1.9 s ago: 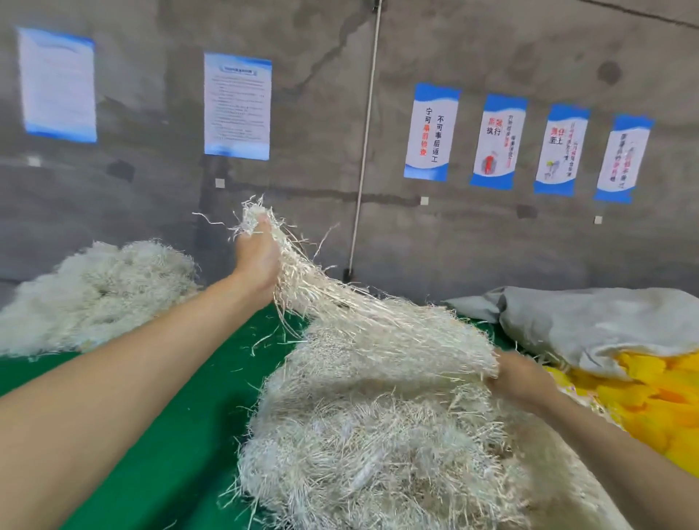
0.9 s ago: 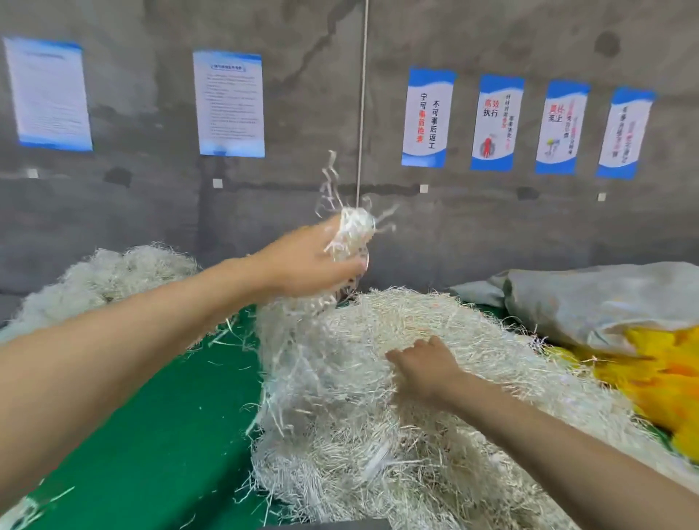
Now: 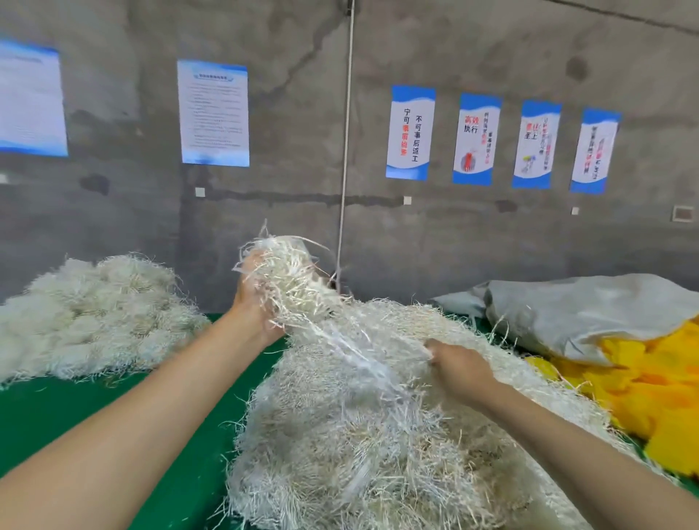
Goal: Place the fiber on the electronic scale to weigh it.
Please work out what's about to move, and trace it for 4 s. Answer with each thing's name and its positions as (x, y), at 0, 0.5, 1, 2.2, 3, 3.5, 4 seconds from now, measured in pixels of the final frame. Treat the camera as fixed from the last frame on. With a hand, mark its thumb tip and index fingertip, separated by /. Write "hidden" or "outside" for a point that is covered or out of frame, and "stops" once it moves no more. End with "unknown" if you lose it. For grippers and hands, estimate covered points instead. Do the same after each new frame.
bundle of white fiber strands: (289, 284) (268, 321) (316, 291) (316, 464) outside stops
right hand: (438, 354)/(427, 356) (449, 374)/(445, 331) (287, 364)/(284, 348) (357, 444)/(345, 405) outside/(382, 490) (407, 495)/(394, 474) (410, 517)/(394, 505)

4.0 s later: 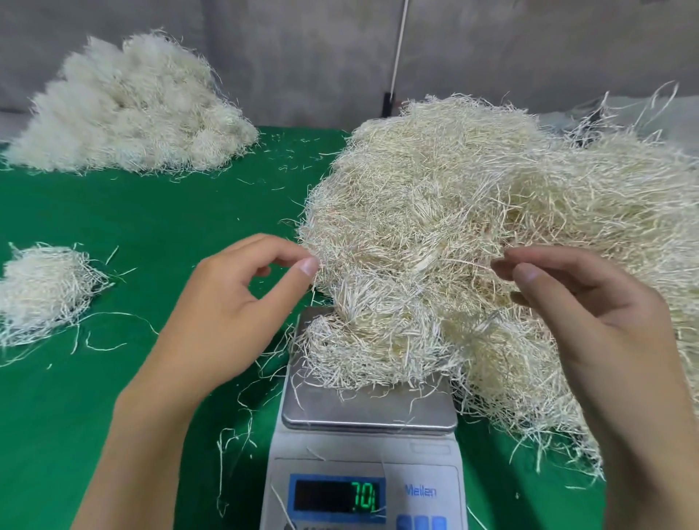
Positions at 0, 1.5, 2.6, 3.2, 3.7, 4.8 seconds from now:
small tuft of white fiber: hidden hidden (493, 191) (451, 148) (375, 95) (357, 187)
left hand: (307, 261)/(317, 262) (360, 318)/(371, 292) (496, 240)/(496, 171) (423, 132)/(415, 118) (325, 94)/(307, 94) (371, 124)/(353, 162)
right hand: (519, 273)/(509, 255) (591, 350)/(574, 309) (503, 206)/(498, 217) (488, 197)/(486, 172) (589, 135)/(578, 138) (544, 213)/(544, 181)

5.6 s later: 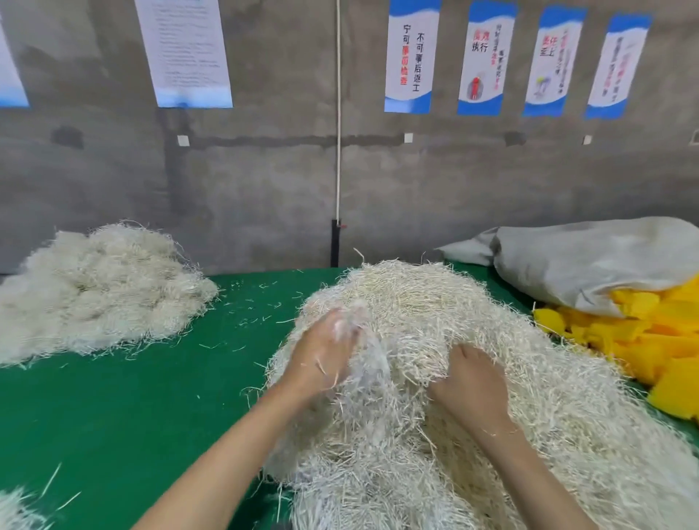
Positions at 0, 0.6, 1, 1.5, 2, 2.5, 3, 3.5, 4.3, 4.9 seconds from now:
small tuft of white fiber: (355, 350) (367, 353) (315, 325) (308, 310) (298, 287) (256, 315) (236, 303) (205, 268) (218, 286) (368, 396)
left hand: (352, 325)/(355, 314) (350, 347)/(342, 347) (268, 311)/(274, 293) (281, 291)/(282, 292) (274, 281)/(288, 275) (230, 323)/(221, 311) (212, 312)/(215, 297) (201, 252)/(199, 247) (209, 271)/(219, 284) (355, 406)/(369, 358)
right hand: (441, 386)/(450, 374) (471, 385)/(473, 359) (487, 386)/(486, 365) (433, 392)/(439, 324) (343, 365)/(348, 324) (408, 360)/(416, 338) (405, 347)/(399, 287) (393, 387)/(391, 401) (462, 358)/(454, 362) (382, 463)/(419, 341)

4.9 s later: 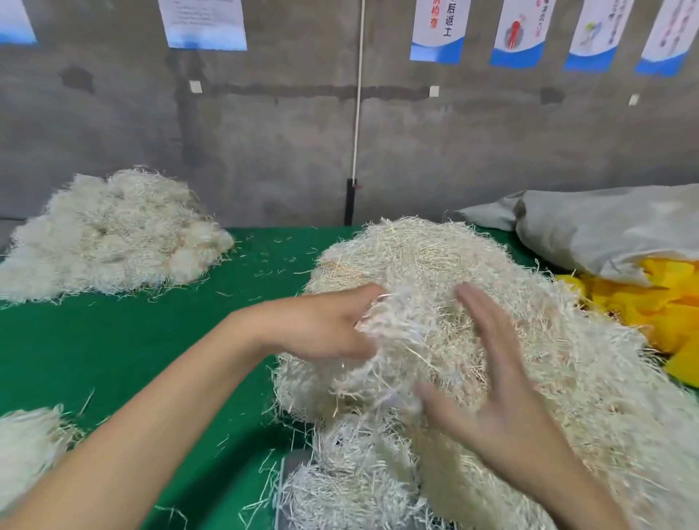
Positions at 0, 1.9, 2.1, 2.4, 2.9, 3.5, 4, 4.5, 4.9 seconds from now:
bundle of white fiber strands: (352, 481) (319, 350) (311, 351) (359, 340) (328, 364) (351, 418) (342, 457) (334, 489) (341, 487)
right hand: (404, 395)/(449, 282) (307, 402)/(377, 335) (291, 377)/(335, 317) (402, 306)/(417, 308) (342, 416)/(331, 360) (308, 470)/(337, 385) (340, 467)/(352, 412) (351, 482)/(352, 423) (424, 418)/(398, 401)

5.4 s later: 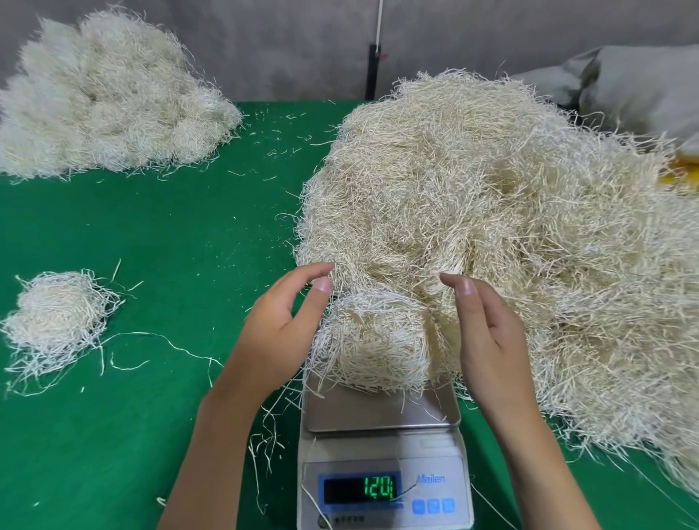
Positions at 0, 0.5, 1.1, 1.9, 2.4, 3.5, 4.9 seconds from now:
bundle of white fiber strands: (371, 341) (371, 341) (371, 341) (237, 267) (80, 273) (44, 281) (165, 230)
left hand: (321, 278)/(336, 261) (323, 277)/(334, 258) (338, 285)/(344, 270) (244, 251)/(260, 251) (73, 255)/(118, 258) (75, 267)/(71, 245) (502, 203)/(482, 136)
right hand: (469, 284)/(440, 272) (454, 288)/(442, 275) (441, 291)/(436, 284) (238, 333)/(252, 234) (67, 262)/(99, 259) (90, 272)/(98, 254) (503, 215)/(522, 180)

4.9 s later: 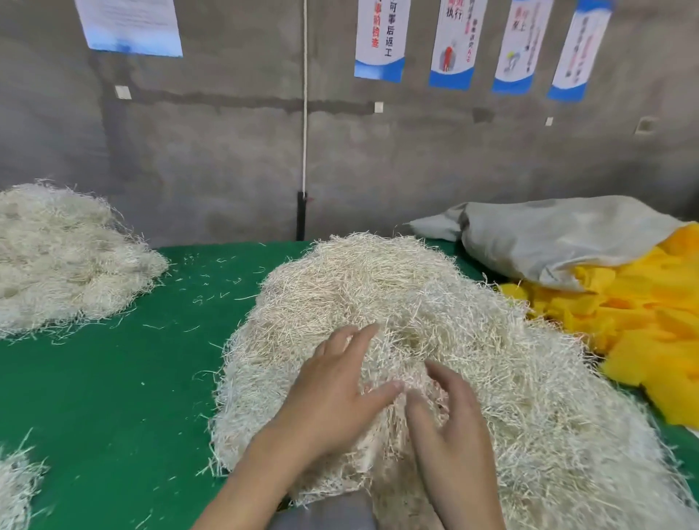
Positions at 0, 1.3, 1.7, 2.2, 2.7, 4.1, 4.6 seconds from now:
clump of white fiber strands: (399, 377) (351, 198) (302, 182) (319, 161) (372, 186) (299, 146) (290, 105)
left hand: (404, 382)/(379, 316) (322, 158)/(320, 168) (242, 131)/(242, 143) (269, 89)/(284, 119) (395, 218)/(354, 146) (288, 96)/(261, 105) (234, 65)/(202, 78)
right hand: (408, 391)/(417, 356) (365, 256)/(374, 213) (432, 296)/(435, 305) (324, 214)/(353, 139) (389, 161)/(390, 181) (393, 211)/(405, 207) (279, 185)/(325, 122)

